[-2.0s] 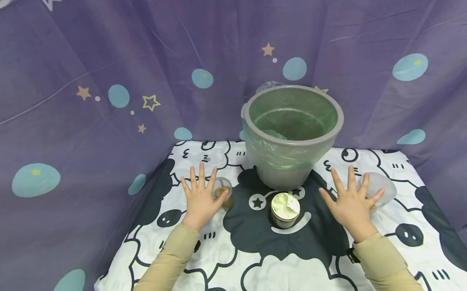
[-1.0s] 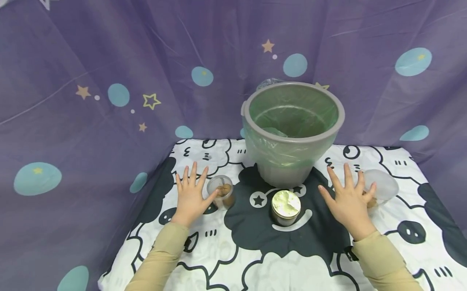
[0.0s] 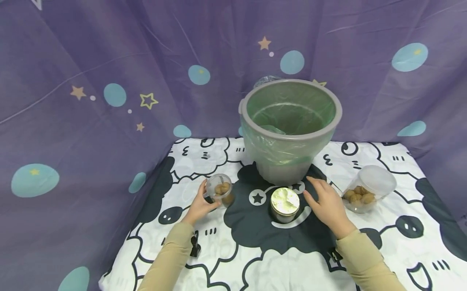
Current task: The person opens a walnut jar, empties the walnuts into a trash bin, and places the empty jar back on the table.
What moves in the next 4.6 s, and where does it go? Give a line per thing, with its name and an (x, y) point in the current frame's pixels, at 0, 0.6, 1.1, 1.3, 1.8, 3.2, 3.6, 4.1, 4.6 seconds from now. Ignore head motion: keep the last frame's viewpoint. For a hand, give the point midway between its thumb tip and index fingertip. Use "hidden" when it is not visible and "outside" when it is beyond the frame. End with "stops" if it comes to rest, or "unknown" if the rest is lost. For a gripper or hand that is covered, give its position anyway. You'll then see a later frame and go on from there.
small clear plastic jar: (220, 191) (220, 191) (220, 190) (222, 191) (229, 188) (248, 197) (249, 198) (250, 199) (252, 201)
clear plastic jar lid: (218, 184) (219, 185) (220, 184) (222, 183) (231, 181) (255, 191) (256, 193) stops
bunch of walnuts: (223, 192) (221, 193) (222, 191) (224, 191) (230, 189) (252, 196) (253, 197) (254, 199) (255, 201)
left hand: (209, 190) (214, 192) (216, 191) (218, 191) (224, 188) (248, 195) (248, 196) (249, 198) (251, 199)
right hand: (301, 184) (291, 187) (281, 187) (277, 187) (270, 185) (243, 189) (245, 189) (244, 191) (245, 195)

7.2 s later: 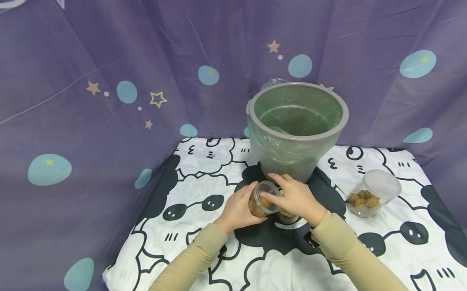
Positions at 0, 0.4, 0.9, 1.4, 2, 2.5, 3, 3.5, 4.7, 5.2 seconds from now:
small clear plastic jar: (261, 201) (262, 201) (260, 201) (261, 200) (261, 201) (257, 200) (258, 199) (258, 200) (238, 188) (217, 182)
clear plastic jar lid: (268, 196) (268, 196) (266, 195) (269, 194) (267, 196) (263, 195) (264, 194) (264, 196) (266, 193) (247, 201)
bunch of walnuts: (260, 204) (261, 204) (259, 203) (260, 203) (260, 202) (255, 202) (257, 201) (258, 203) (238, 191) (218, 185)
left hand: (257, 200) (257, 200) (256, 198) (257, 199) (257, 199) (252, 197) (254, 198) (256, 200) (233, 188) (211, 183)
right hand: (260, 185) (259, 195) (261, 200) (259, 187) (260, 197) (258, 203) (252, 191) (254, 197) (258, 192) (238, 201)

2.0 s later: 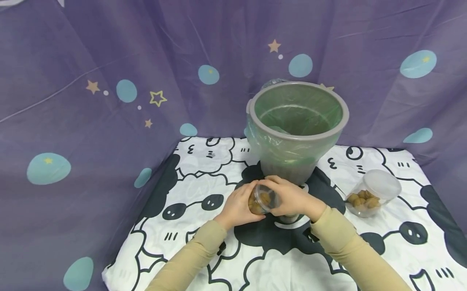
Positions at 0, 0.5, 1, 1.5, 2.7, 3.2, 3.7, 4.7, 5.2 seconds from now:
small clear plastic jar: (260, 200) (257, 200) (258, 199) (258, 200) (238, 188) (217, 182) (213, 183) stops
clear plastic jar lid: (267, 196) (263, 195) (264, 194) (264, 196) (266, 193) (247, 201) (235, 205) (236, 212) (236, 212)
bunch of walnuts: (260, 202) (255, 202) (257, 201) (258, 202) (238, 190) (217, 185) (213, 185) stops
left hand: (256, 198) (252, 197) (254, 198) (255, 199) (233, 188) (211, 182) (207, 183) stops
right hand: (260, 196) (258, 202) (252, 191) (254, 197) (258, 192) (238, 201) (226, 204) (230, 210) (229, 209)

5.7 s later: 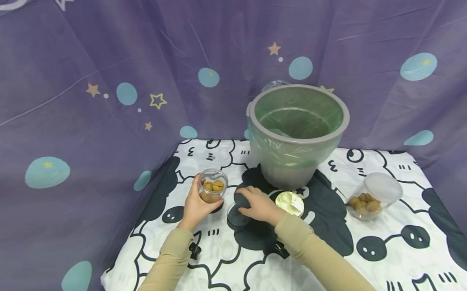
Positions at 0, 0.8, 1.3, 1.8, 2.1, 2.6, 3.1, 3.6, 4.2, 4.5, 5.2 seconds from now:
small clear plastic jar: (212, 187) (216, 189) (219, 189) (218, 190) (219, 190) (218, 189) (217, 184) (216, 174) (222, 156) (230, 144) (249, 119)
bunch of walnuts: (212, 188) (216, 191) (219, 191) (218, 191) (219, 192) (218, 190) (216, 187) (216, 176) (222, 158) (229, 148) (246, 127)
left hand: (206, 187) (211, 189) (213, 189) (212, 190) (213, 190) (212, 189) (211, 185) (211, 174) (216, 157) (222, 145) (241, 121)
right hand: (233, 201) (266, 181) (297, 152) (310, 140) (308, 143) stops

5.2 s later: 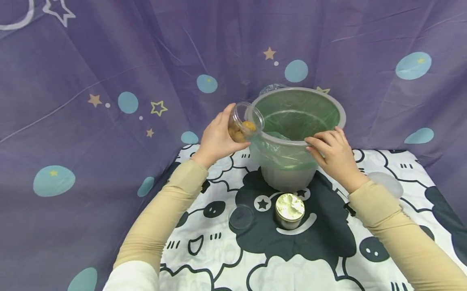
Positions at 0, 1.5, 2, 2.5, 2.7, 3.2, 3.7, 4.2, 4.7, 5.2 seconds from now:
small clear plastic jar: (245, 123) (258, 112) (261, 113) (262, 114) (262, 114) (266, 115) (264, 111) (266, 114) (264, 116) (253, 112)
bunch of walnuts: (243, 130) (256, 118) (260, 121) (262, 121) (262, 122) (266, 120) (262, 119) (270, 124) hidden hidden
left hand: (237, 125) (253, 110) (257, 112) (258, 112) (256, 112) (261, 109) (258, 106) (262, 106) (257, 106) (248, 110)

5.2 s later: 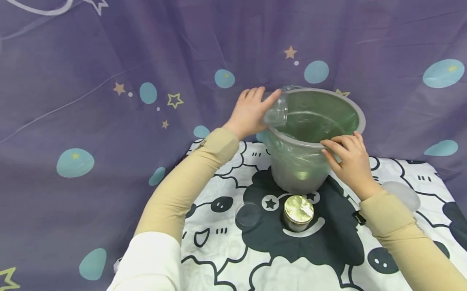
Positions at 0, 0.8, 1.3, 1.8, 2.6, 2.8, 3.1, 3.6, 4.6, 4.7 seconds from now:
small clear plastic jar: (273, 110) (257, 113) (249, 123) (245, 131) (239, 155) (238, 159) (238, 160) (239, 165) (233, 171) (232, 171)
left hand: (268, 108) (250, 114) (243, 123) (240, 131) (233, 154) (233, 157) (234, 159) (234, 164) (227, 169) (227, 169)

